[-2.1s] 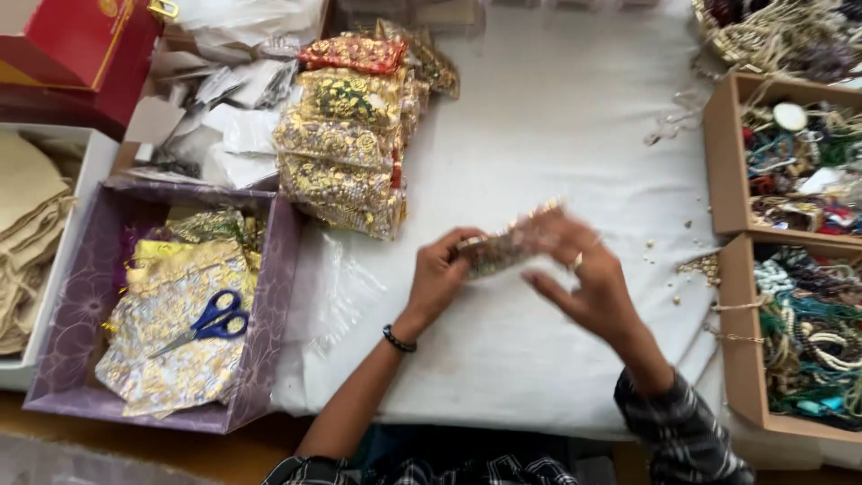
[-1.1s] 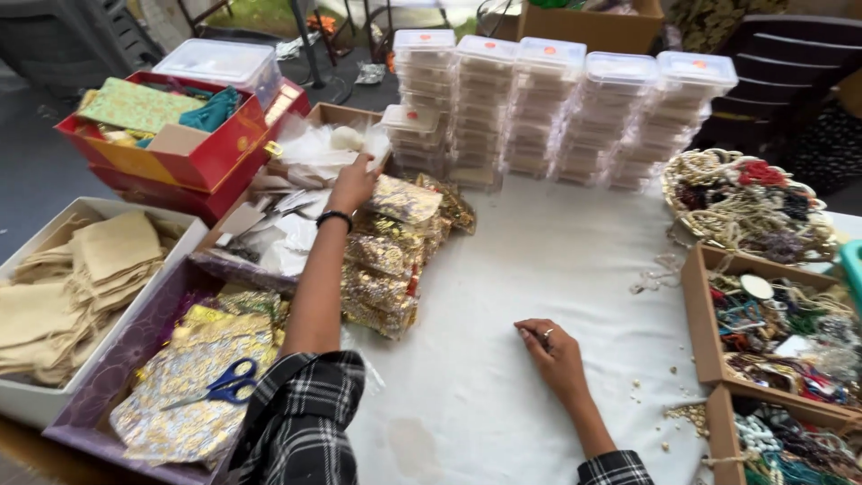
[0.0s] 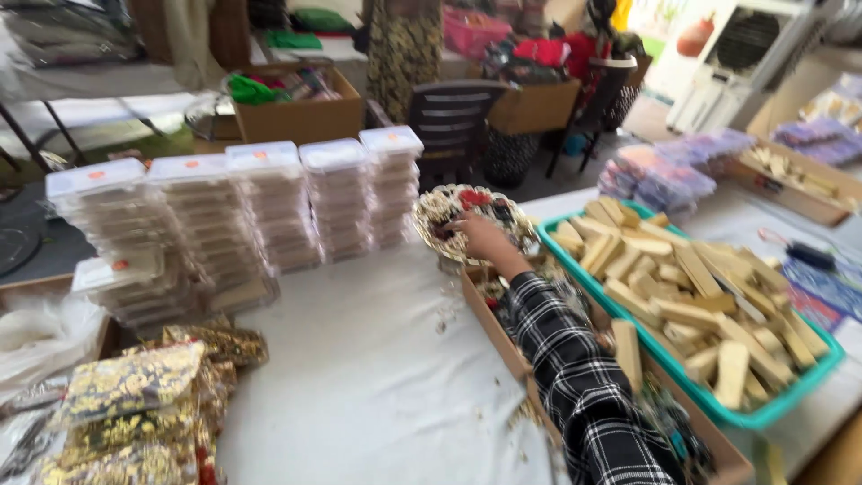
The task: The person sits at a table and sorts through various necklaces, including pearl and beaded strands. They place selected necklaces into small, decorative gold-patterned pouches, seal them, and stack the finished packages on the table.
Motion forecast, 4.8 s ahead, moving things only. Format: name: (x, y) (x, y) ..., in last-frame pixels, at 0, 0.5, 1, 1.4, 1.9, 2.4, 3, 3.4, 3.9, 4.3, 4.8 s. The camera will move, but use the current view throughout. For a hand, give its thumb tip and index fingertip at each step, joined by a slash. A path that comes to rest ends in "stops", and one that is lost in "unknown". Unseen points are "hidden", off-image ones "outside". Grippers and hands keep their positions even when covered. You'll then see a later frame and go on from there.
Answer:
bunch of pearl necklaces: (461, 220) (488, 218) (497, 118) (435, 245) outside outside outside outside (404, 385) (427, 337) outside
red bead necklace: (474, 198) (488, 192) (447, 258) (398, 338) outside outside outside outside outside outside outside
right hand: (475, 246)/(446, 228) (474, 232)/(480, 202) (488, 78)/(515, 54) (429, 144)/(431, 98) (330, 314)/(306, 294) outside/(339, 472) (464, 405)/(452, 380) outside (357, 436)/(347, 394) (461, 356)/(440, 335) outside

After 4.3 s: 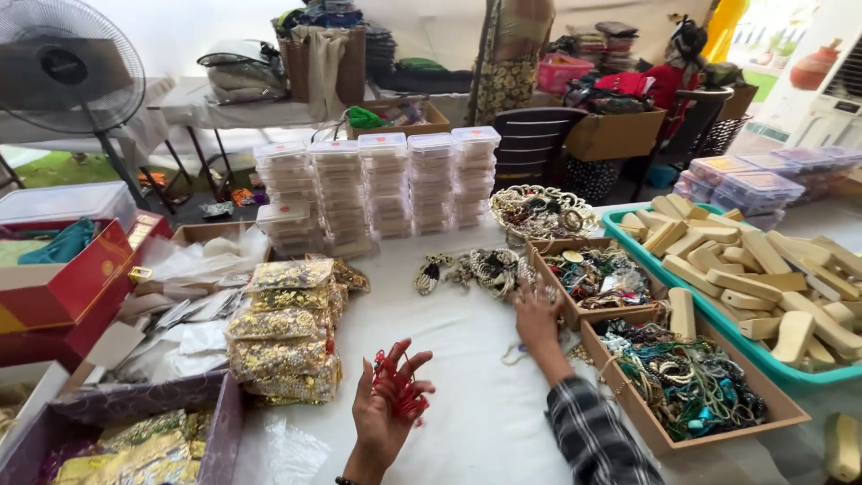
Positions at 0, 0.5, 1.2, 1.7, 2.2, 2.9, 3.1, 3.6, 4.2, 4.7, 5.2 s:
bunch of pearl necklaces: (496, 272) (536, 300) stops
red bead necklace: (400, 388) (454, 411) (447, 365) (466, 367) (484, 360) (476, 365) (474, 365) (485, 365) (503, 334) (431, 357) (425, 411)
sheer gold-patterned pouch: (141, 458) (141, 458) (141, 458) (141, 458) (141, 458) (156, 429) (363, 379) (358, 382) (425, 456) (426, 461) (426, 471)
left hand: (363, 358)/(409, 340) (451, 411)/(447, 408) (434, 375)/(427, 375) (424, 353)/(403, 343) (224, 388)/(194, 388) (144, 319)/(128, 319) (354, 319)/(341, 325) (368, 332)/(365, 333) (445, 388)/(440, 386) (428, 419)/(425, 417) (417, 432)/(420, 432)
right hand: (523, 309)/(507, 293) (450, 386)/(436, 396) (472, 356)/(466, 350) (516, 326)/(504, 326) (508, 338)/(499, 341) (501, 337)/(493, 337) (520, 338)/(504, 322) (537, 341)/(510, 323) (510, 297)/(489, 271) (438, 331)/(415, 307) (438, 412)/(429, 408)

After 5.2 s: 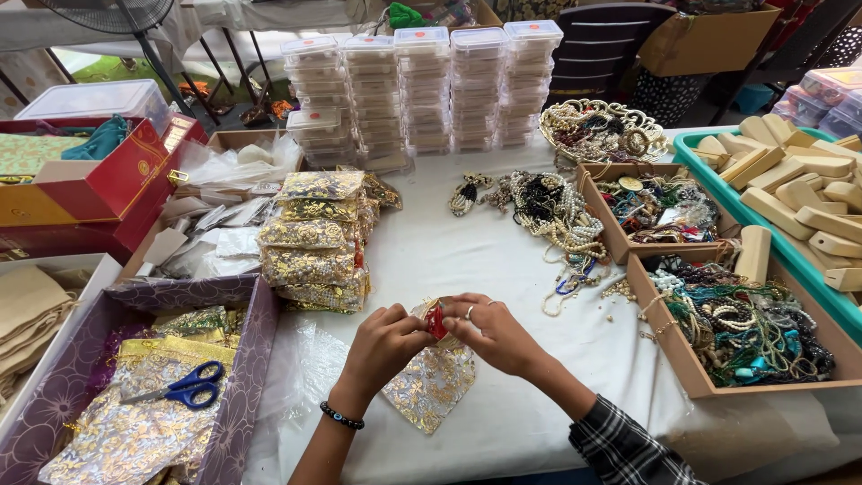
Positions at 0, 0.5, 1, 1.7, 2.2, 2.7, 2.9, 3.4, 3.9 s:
sheer gold-patterned pouch: (428, 375) (435, 369) (457, 277) (513, 249) (513, 276) (485, 285) (496, 293) (440, 297) (467, 298)
left hand: (426, 340)/(429, 340) (431, 349)/(448, 334) (461, 337)/(443, 307) (479, 297)/(470, 268) (444, 281)/(451, 264) (427, 288)/(443, 290) (473, 342)/(485, 314) (446, 297)/(462, 292) (443, 299)/(458, 292)
right hand: (447, 323)/(440, 319) (432, 300)/(433, 297) (484, 235)/(477, 227) (528, 167)/(510, 183) (544, 228)/(537, 238) (533, 216)/(520, 227) (484, 207)/(469, 213) (484, 296)/(474, 282) (488, 284)/(497, 291)

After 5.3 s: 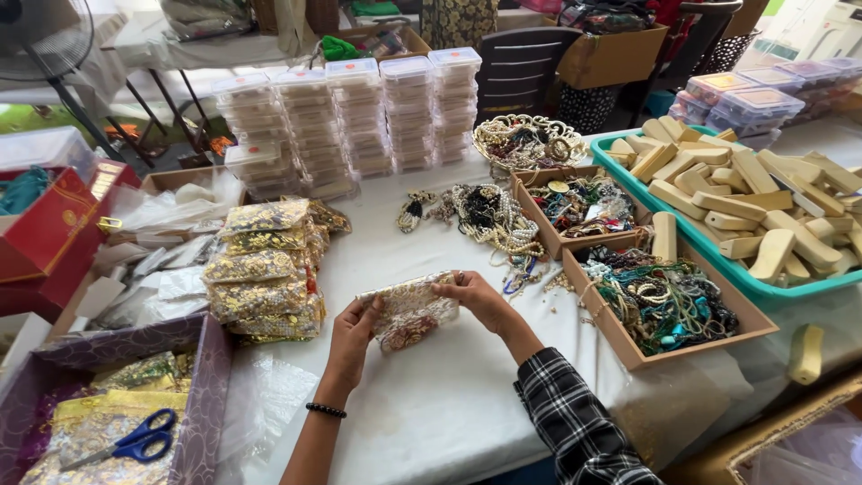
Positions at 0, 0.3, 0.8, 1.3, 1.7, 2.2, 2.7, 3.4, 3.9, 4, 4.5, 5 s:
sheer gold-patterned pouch: (409, 310) (393, 239) (408, 292) (406, 294) (411, 305) (410, 307) (410, 300) (421, 312) (445, 313) (434, 308) (270, 247) (264, 240)
left hand: (380, 305)/(386, 303) (363, 236)/(365, 235) (378, 306)/(377, 301) (392, 327)/(383, 316) (393, 320)/(382, 316) (395, 343)/(396, 330) (390, 322)/(389, 312) (388, 310)/(386, 309) (422, 320)/(421, 311) (409, 310)/(407, 305) (249, 239)/(265, 231) (234, 233)/(240, 227)
right hand: (436, 289)/(435, 291) (428, 236)/(423, 231) (447, 281)/(447, 274) (443, 310)/(442, 301) (441, 306)/(440, 296) (451, 325)/(441, 317) (443, 309)/(439, 297) (449, 292)/(449, 294) (451, 297)/(447, 294) stops

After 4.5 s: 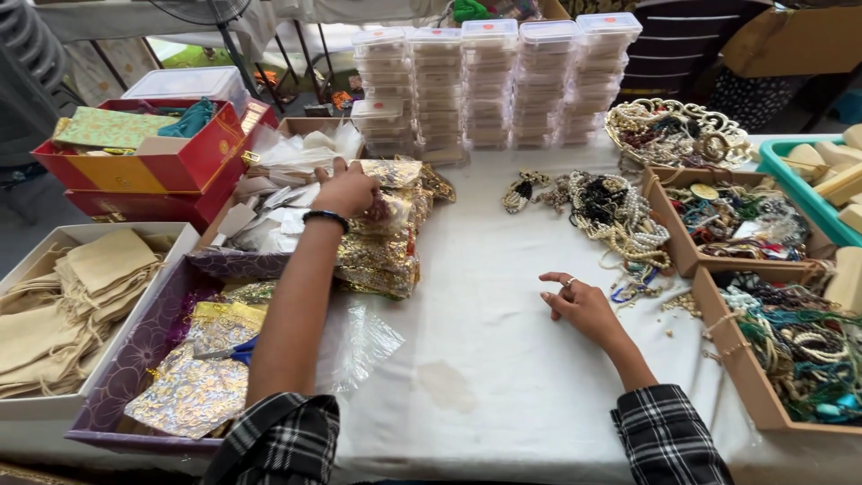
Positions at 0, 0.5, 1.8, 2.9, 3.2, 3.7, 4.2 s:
sheer gold-patterned pouch: (195, 370) (195, 370) (188, 354) (462, 295) (483, 312) (470, 282) (473, 282)
left hand: (364, 195)/(379, 189) (352, 186)/(358, 181) (205, 291)/(198, 291) (495, 254)/(501, 240) (507, 267)/(509, 271) (546, 307)/(513, 289) (517, 299)/(515, 289)
right hand: (544, 295)/(542, 280) (548, 300)/(543, 285) (550, 302)/(553, 294) (543, 313)/(538, 301) (550, 310)/(549, 293) (614, 209)/(612, 207) (603, 199)/(614, 194)

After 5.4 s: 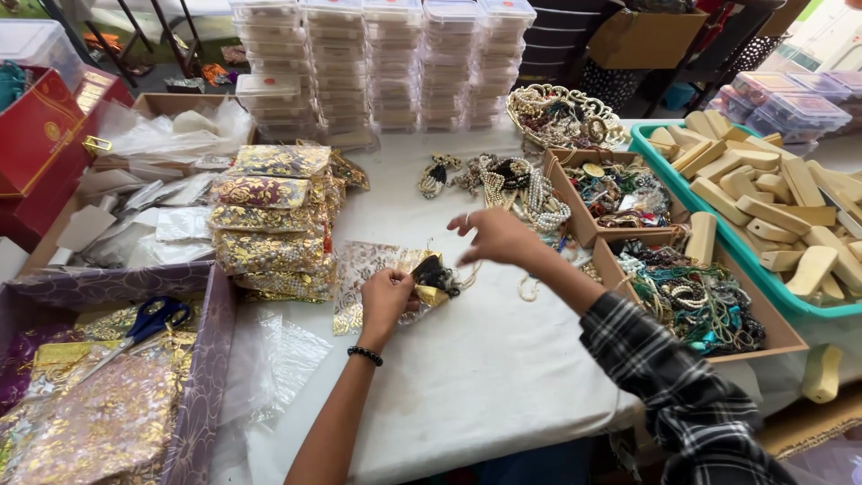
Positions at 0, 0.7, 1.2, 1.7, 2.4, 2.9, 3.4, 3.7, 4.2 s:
bunch of pearl necklaces: (519, 191) (519, 191) (519, 191) (519, 191) (527, 191) (506, 198) (516, 212) stops
left hand: (410, 277)/(413, 283) (413, 279)/(415, 282) (415, 276)/(415, 281) (414, 281)/(408, 269) (416, 271)/(415, 270) (406, 265)/(406, 254) (406, 269)/(407, 257) stops
right hand: (458, 266)/(451, 229) (473, 279)/(475, 271) (556, 170)/(548, 186) (433, 282)/(434, 268) (477, 187)/(494, 193) (516, 182)/(527, 177) (523, 158)/(530, 158) (512, 162)/(518, 160) (508, 156)/(505, 145)

